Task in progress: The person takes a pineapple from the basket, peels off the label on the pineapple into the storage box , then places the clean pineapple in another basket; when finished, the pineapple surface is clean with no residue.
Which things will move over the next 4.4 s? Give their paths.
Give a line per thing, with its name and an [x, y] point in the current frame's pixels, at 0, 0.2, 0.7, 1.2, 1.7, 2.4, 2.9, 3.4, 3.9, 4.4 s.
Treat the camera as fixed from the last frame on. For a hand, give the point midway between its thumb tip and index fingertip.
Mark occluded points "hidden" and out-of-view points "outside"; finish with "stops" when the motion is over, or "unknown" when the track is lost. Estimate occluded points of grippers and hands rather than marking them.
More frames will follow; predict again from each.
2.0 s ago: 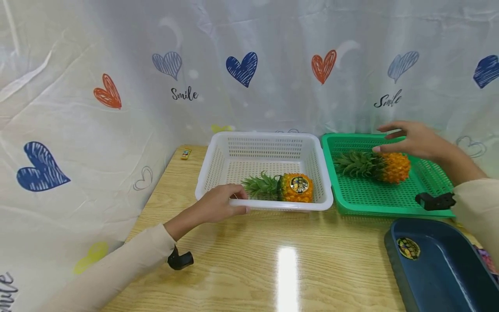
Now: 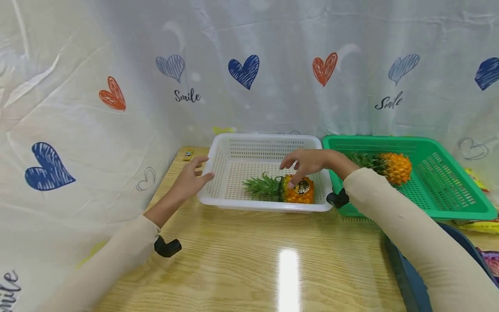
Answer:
pineapple with green crown: [288, 190] [288, 190] [287, 189] [287, 188] [286, 189] [284, 185] [285, 176] [295, 171] [303, 185] [302, 215]
round black and yellow label: [302, 186] [302, 186] [304, 186] [304, 187] [303, 186] [302, 183] [305, 175] [319, 172] [324, 177] [325, 207]
left hand: [209, 166] [210, 168] [215, 179] [215, 182] stops
right hand: [282, 177] [280, 181] [281, 186] [281, 186] [280, 187] [277, 183] [280, 173] [290, 168] [298, 181] [300, 210]

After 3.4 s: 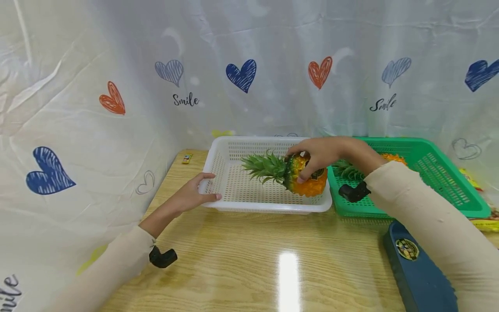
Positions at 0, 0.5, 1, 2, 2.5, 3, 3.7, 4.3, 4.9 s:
pineapple with green crown: [292, 172] [300, 186] [300, 215] [296, 258] [289, 250] stops
round black and yellow label: [316, 172] [321, 177] [322, 207] [313, 255] [304, 245] stops
left hand: [215, 185] [215, 185] [215, 185] [216, 185] [215, 185] [215, 185] [223, 182] [258, 222] [272, 241]
right hand: [287, 169] [296, 182] [298, 211] [293, 259] [287, 248] [284, 246] [283, 247] [284, 244] [287, 243]

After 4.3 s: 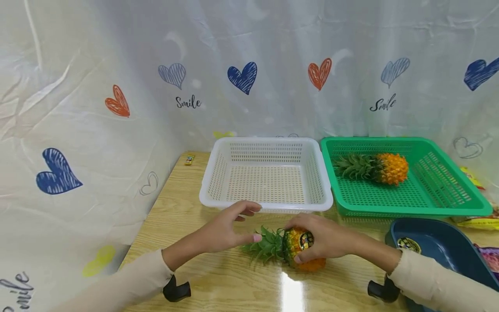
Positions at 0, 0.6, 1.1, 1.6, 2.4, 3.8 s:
left hand: [259, 221] [274, 240] [276, 243] stops
right hand: [286, 243] [289, 242] [294, 239] [306, 238] [308, 242] [314, 241]

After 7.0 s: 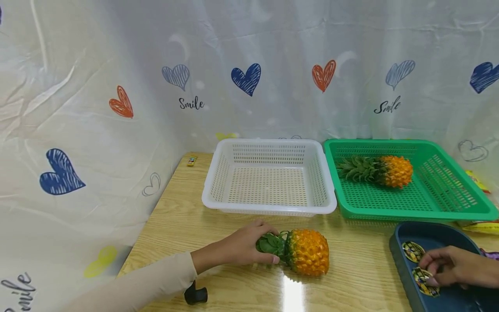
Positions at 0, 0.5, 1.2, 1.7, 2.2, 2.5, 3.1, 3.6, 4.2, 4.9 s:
pineapple with green crown: [295, 250] [295, 251] [294, 250] [294, 250] [295, 249] [293, 248] [294, 247] [300, 249] [331, 242] [365, 214]
left hand: [279, 248] [279, 247] [279, 247] [279, 246] [279, 246] [278, 245] [278, 243] [276, 240] [269, 224] [253, 204]
right hand: [425, 276] [434, 273] [397, 241] [343, 238] [304, 243] [296, 245] [294, 244] [302, 242] [337, 232] [373, 204]

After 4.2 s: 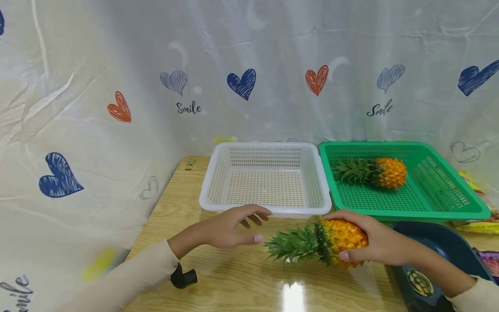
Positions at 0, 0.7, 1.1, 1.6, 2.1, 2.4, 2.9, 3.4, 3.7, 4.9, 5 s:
pineapple with green crown: [327, 242] [359, 214] [372, 195] [382, 182] [390, 181] [393, 178] [398, 178] [399, 183] [396, 185] [391, 194] [391, 194]
left hand: [265, 225] [250, 206] [247, 211] stops
right hand: [332, 232] [366, 204] [377, 186] [388, 175] [395, 174] [397, 171] [399, 167] [405, 172] [400, 174] [392, 183] [392, 183]

